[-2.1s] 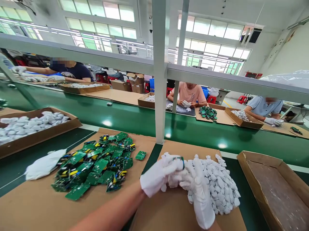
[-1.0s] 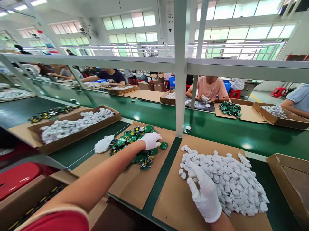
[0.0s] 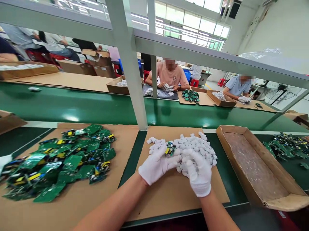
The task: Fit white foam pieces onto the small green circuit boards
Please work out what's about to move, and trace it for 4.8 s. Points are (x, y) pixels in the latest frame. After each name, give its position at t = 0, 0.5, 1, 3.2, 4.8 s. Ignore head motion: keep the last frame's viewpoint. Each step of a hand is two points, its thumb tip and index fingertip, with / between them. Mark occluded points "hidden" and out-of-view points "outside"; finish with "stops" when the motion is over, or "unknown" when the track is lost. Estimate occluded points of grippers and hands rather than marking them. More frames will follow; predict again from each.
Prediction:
small green circuit board: (170, 149) (173, 159) (174, 160) (163, 148) (163, 150)
white foam piece: hidden hidden (204, 164) (173, 152) (171, 151)
left hand: (168, 145)/(174, 147) (173, 159)/(177, 157) (174, 161)/(177, 160) (167, 148)/(172, 145) (168, 154)/(172, 142)

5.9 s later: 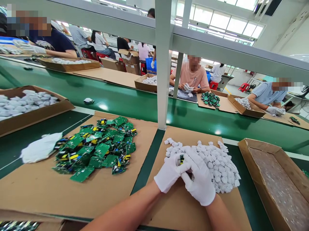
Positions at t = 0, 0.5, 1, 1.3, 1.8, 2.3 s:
small green circuit board: (182, 159) (189, 162) (184, 158) (187, 162) (190, 163) (190, 166)
left hand: (194, 164)/(193, 163) (191, 161)/(194, 167) (187, 155)/(195, 156) (194, 162)/(194, 166) (194, 164)/(197, 169) (190, 164)/(194, 165)
right hand: (187, 169)/(183, 158) (187, 163)/(187, 153) (188, 166)/(183, 159) (195, 167)/(196, 149) (190, 163)/(186, 155) (193, 162)/(189, 152)

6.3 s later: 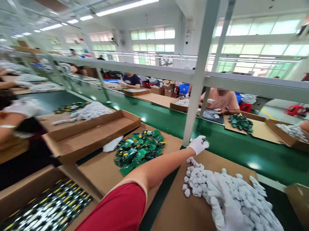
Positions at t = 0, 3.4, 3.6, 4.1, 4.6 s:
small green circuit board: (204, 140) (159, 130) stops
small green circuit board: (165, 159) (165, 159) (165, 159) (174, 160) (218, 184)
left hand: (210, 145)/(206, 138) (131, 139)/(131, 136) (146, 139)/(150, 137) (173, 162)/(180, 158) (206, 171)/(216, 177)
right hand: (219, 198)/(220, 184) (210, 196)/(211, 181) (210, 198)/(209, 184) (209, 199)/(207, 184) (228, 198)/(222, 185)

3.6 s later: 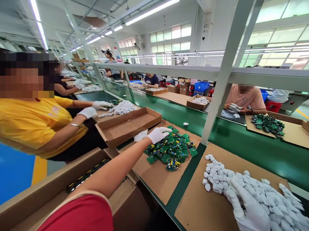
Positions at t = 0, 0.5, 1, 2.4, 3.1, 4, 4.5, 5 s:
small green circuit board: (193, 151) (196, 153) (239, 172) (237, 188) (235, 184) (229, 174) (226, 172) (226, 170)
left hand: (169, 133)/(172, 132) (193, 156)/(199, 153) (229, 167)/(240, 175) (233, 183)/(244, 194) (231, 180)/(242, 191) (226, 171)/(236, 173) (226, 170)/(234, 175) (223, 167)/(234, 171)
right hand: (234, 193)/(232, 180) (233, 194)/(230, 180) (254, 196)/(247, 183) outside outside/(214, 219) outside/(205, 206) (220, 221)/(222, 207) (212, 222)/(205, 213)

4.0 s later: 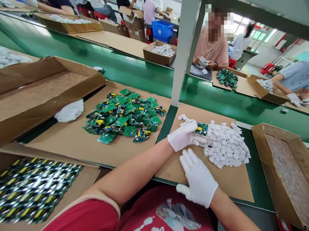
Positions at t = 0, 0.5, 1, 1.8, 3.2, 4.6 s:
small green circuit board: (202, 129) (199, 128) (198, 126) (197, 125) (195, 124) (194, 124)
left hand: (198, 126)/(206, 125) (198, 126)/(205, 128) (195, 124)/(205, 125) (195, 122)/(206, 122) (194, 121)/(205, 121) (194, 119)/(203, 121)
right hand: (178, 187)/(181, 157) (193, 162)/(193, 152) (187, 169)/(181, 164) (182, 171)/(175, 169) (150, 208)/(149, 212) (157, 208)/(164, 211)

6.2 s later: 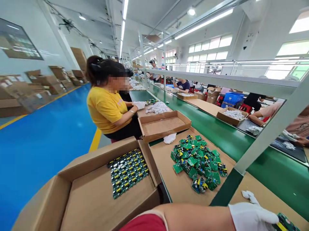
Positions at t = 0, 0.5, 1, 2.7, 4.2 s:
small green circuit board: (286, 224) outside outside outside outside
left hand: (269, 219)/(272, 210) (277, 222)/outside outside outside outside

